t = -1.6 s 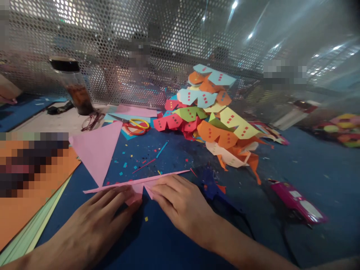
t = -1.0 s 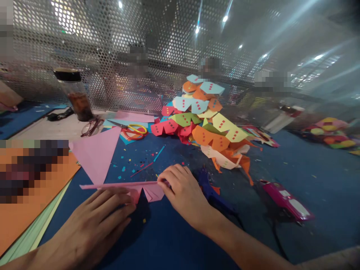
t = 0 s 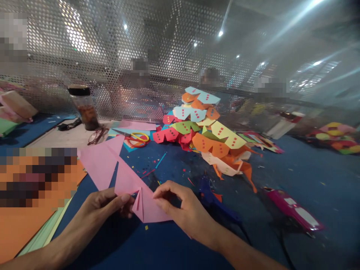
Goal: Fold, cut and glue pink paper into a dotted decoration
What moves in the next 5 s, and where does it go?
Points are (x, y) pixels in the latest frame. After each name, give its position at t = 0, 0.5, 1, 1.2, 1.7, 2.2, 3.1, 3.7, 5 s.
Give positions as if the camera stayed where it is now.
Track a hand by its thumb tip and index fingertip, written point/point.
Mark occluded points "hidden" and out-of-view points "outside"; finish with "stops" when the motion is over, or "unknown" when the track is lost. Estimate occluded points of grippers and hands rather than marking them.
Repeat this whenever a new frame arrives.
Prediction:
folded pink paper decoration: (141, 191) (142, 193) (145, 191) (145, 190) (142, 193) (139, 185) (136, 180) (136, 180) (140, 183)
left hand: (133, 192)/(131, 209) (142, 204)/(137, 218) (145, 202)/(141, 215) (148, 194)/(146, 209) (147, 196)/(149, 203) (143, 187)/(144, 186) (150, 195)/(148, 193) (151, 201)/(148, 198) (151, 203)/(148, 208)
right hand: (158, 200)/(154, 200) (161, 200)/(157, 203) (160, 198)/(157, 202) (159, 200)/(156, 203) (156, 206)/(149, 208) (156, 210)/(148, 203) (155, 212)/(145, 206) (153, 212)/(147, 210) (146, 208)/(154, 210)

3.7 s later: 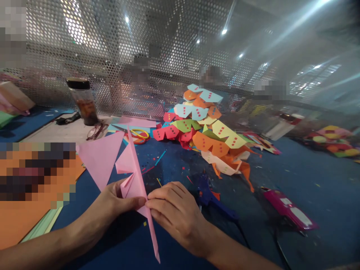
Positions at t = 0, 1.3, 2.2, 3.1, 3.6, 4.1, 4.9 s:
folded pink paper decoration: (135, 177) (139, 180) (140, 182) (147, 187) (151, 184) (155, 179) (161, 179)
left hand: (150, 198)/(146, 195) (150, 200)/(147, 205) (151, 216)/(147, 205) (152, 220)/(152, 207) (153, 214)/(145, 217) (154, 214)/(145, 218) (152, 203)/(145, 207)
right hand: (152, 209)/(146, 207) (145, 205)/(153, 207) (142, 207)/(152, 208) (148, 203)/(152, 201) (149, 201)/(155, 199) (150, 194)/(158, 195) (153, 193)/(154, 191)

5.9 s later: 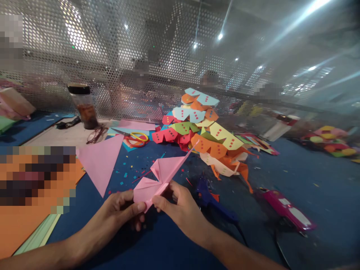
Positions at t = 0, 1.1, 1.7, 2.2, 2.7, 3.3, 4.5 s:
folded pink paper decoration: (160, 181) (159, 184) (156, 189) (160, 185) (161, 185) (158, 188) (152, 194)
left hand: (149, 201)/(146, 214) (151, 210)/(152, 211) (151, 209)/(144, 216) (151, 208)/(147, 218) (152, 211)/(146, 217) (150, 210)/(143, 218) (153, 213)/(145, 218)
right hand: (153, 196)/(154, 196) (158, 188)/(157, 200) (148, 203)/(149, 201) (154, 196)/(155, 200) (154, 194)/(156, 200) (156, 191)/(157, 200) (153, 195)/(153, 200)

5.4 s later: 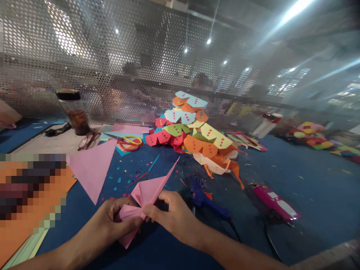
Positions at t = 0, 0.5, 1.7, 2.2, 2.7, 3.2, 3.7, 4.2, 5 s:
folded pink paper decoration: (142, 206) (142, 207) (130, 231) (136, 220) (135, 222) (134, 223) (134, 224) (135, 223) (137, 222)
left hand: (146, 216)/(139, 223) (147, 218)/(138, 223) (151, 212)/(141, 217) (158, 192)/(148, 202) (156, 192)/(145, 202) (154, 191)/(144, 202) (156, 193)/(145, 201) (152, 193)/(148, 199) (152, 193)/(147, 197)
right hand: (140, 208)/(142, 215) (144, 200)/(147, 205) (144, 198)/(148, 205) (153, 188)/(153, 196) (151, 191)/(149, 193) (151, 194)/(147, 194) (152, 193)/(151, 194) (152, 195)/(147, 196) (154, 193)/(146, 195)

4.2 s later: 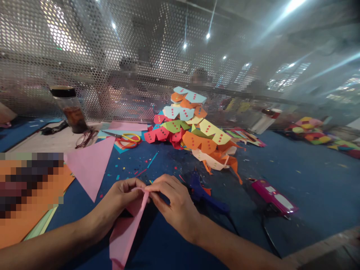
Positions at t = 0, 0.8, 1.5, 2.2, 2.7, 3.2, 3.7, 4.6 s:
left hand: (150, 189)/(146, 195) (151, 189)/(146, 193) (155, 192)/(147, 193) (159, 203)/(146, 202) (156, 202)/(145, 203) (157, 208)/(145, 205) (158, 211)/(145, 208) (156, 209)/(141, 207)
right hand: (150, 191)/(145, 192) (153, 189)/(145, 191) (151, 188)/(153, 194) stops

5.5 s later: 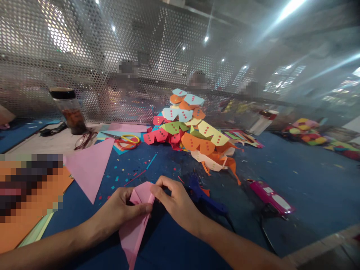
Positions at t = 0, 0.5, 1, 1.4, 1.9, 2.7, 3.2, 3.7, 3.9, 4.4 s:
folded pink paper decoration: (138, 217) (137, 216) (137, 215) (150, 189) (150, 190) (153, 196) (152, 195) (152, 193) stops
left hand: (156, 211)/(140, 213) (157, 214)/(146, 209) (156, 206)/(146, 212) (154, 194)/(151, 207) (155, 199)/(147, 208) (157, 212)/(146, 216) (155, 205)/(145, 214) (154, 204)/(145, 213) (154, 206)/(143, 215) (152, 203)/(144, 212)
right hand: (151, 184)/(157, 197) (149, 189)/(154, 198) (150, 187)/(156, 198) (162, 172)/(165, 184) (163, 172)/(168, 184) (164, 170)/(170, 183) (164, 169)/(170, 184) (162, 169)/(169, 189) (161, 170)/(166, 191) (155, 179)/(162, 192)

